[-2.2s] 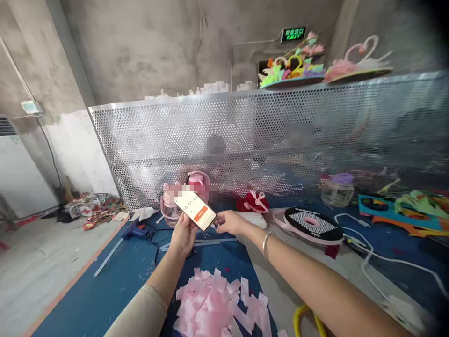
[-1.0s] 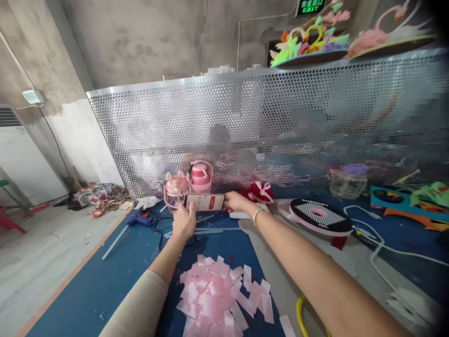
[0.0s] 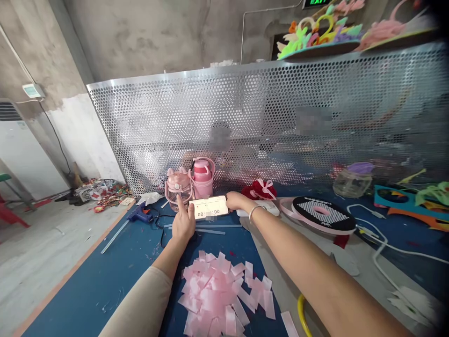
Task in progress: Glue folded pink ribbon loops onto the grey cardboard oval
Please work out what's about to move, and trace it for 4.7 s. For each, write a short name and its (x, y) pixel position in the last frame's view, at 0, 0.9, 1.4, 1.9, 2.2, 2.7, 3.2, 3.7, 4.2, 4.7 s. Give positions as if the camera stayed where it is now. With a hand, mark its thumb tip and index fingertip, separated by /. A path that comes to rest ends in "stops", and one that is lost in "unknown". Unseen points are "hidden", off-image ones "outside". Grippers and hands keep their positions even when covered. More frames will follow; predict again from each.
bunch of clear glue sticks: (208, 228) (211, 230) (226, 280) (211, 289) (211, 289) (211, 289) (211, 289) (209, 293) (218, 270) (244, 286)
scissors with red and yellow handles: (304, 314) (304, 314) (304, 314) (304, 314) (304, 314) (304, 314) (343, 320) outside outside outside
left hand: (193, 207)/(187, 202) (195, 231)/(195, 222) (201, 302)/(209, 275) (193, 221)/(189, 216) stops
right hand: (219, 203)/(221, 200) (334, 274)/(309, 257) (254, 233)/(252, 229) (225, 209)/(225, 202) (227, 210)/(229, 202) (237, 211)/(236, 194) outside outside outside/(385, 335) outside/(387, 325)

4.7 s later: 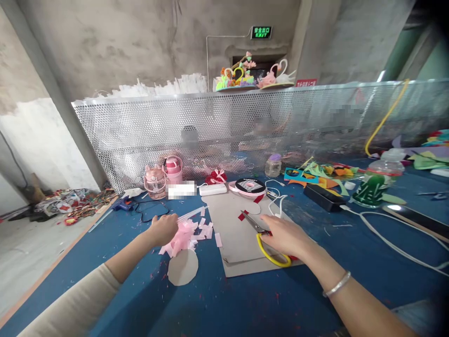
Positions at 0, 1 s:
bunch of clear glue sticks: (197, 225) (230, 229)
scissors with red and yellow handles: (265, 236) (268, 247)
right hand: (260, 234)/(257, 224) (239, 207)/(236, 212)

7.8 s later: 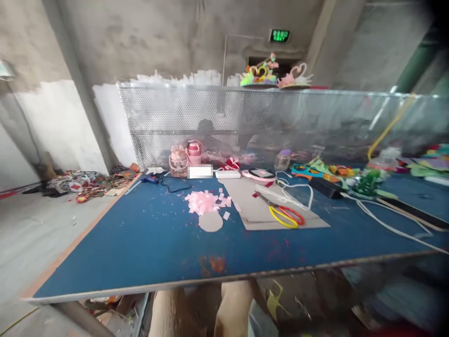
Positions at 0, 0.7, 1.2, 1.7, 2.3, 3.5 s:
blue hot glue gun: (150, 179) (150, 179) (150, 179) (150, 179) (146, 176) (239, 186)
small pink ribbon strip: hidden hidden hidden (205, 198) hidden (217, 224)

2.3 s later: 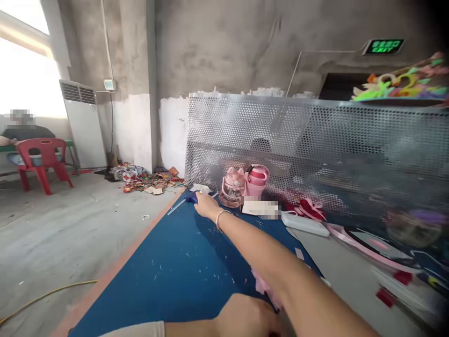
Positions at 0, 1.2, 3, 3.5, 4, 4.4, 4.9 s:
blue hot glue gun: (192, 198) (350, 275) (348, 258) (345, 258) stops
right hand: (192, 207)/(194, 201) (343, 272)/(330, 271) (351, 270)/(346, 254) outside outside outside outside

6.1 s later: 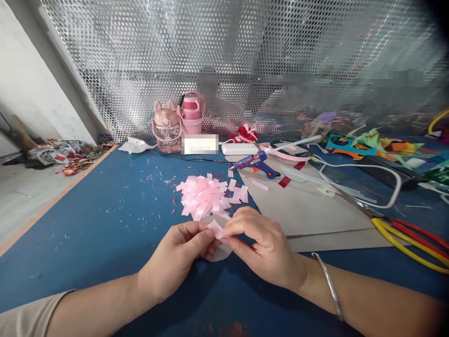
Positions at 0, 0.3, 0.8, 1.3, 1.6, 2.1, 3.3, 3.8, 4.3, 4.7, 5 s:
pile of pink ribbon pieces: (205, 196) (205, 196) (201, 191) (196, 188) (197, 190) (201, 194) (176, 186) stops
small pink ribbon strip: (216, 228) (227, 215) (267, 169) (265, 182) (246, 192) (243, 190) (251, 192) (255, 223) (260, 268) (251, 236) (243, 254)
left hand: (221, 230)/(219, 246) (215, 248)/(222, 249) (241, 209)/(242, 194) (241, 199)/(240, 186) (226, 187)/(226, 178) (217, 186)/(214, 181) (236, 191)/(234, 185) (230, 215)/(231, 191) (224, 220)/(228, 217) (221, 213)/(220, 218) (213, 194)/(214, 199)
right hand: (224, 233)/(224, 240) (232, 214)/(230, 222) (271, 170)/(270, 174) (268, 185)/(271, 189) (259, 209)/(262, 211) (254, 208)/(262, 215) (257, 191)/(264, 195) unknown

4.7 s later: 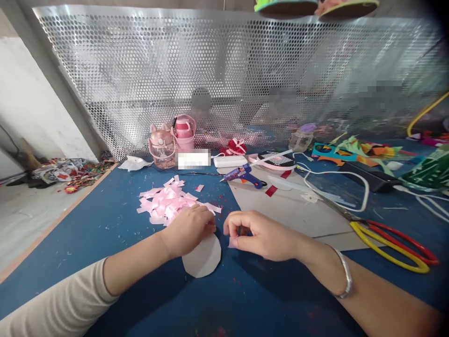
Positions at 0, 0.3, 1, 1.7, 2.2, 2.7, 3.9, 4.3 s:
grey cardboard oval: (201, 255) (201, 255) (201, 255) (202, 237) (202, 239) (216, 253) (215, 248) (215, 248)
small pink ribbon strip: (232, 243) (226, 261) (226, 255) (208, 261) (208, 244) (216, 242) (213, 239) (213, 239)
left hand: (211, 223)/(210, 229) (203, 207)/(205, 211) (211, 222)/(222, 211) (183, 250)/(196, 232) (185, 250)/(191, 224) (199, 233)/(202, 211) (217, 285)/(219, 249) (204, 259)/(204, 236)
right hand: (234, 246)/(238, 247) (228, 261)/(228, 258) (227, 255)/(233, 257) (214, 263)/(212, 270) (212, 246)/(204, 246) (222, 242)/(224, 253) (247, 206)/(264, 208) (242, 183)/(242, 179)

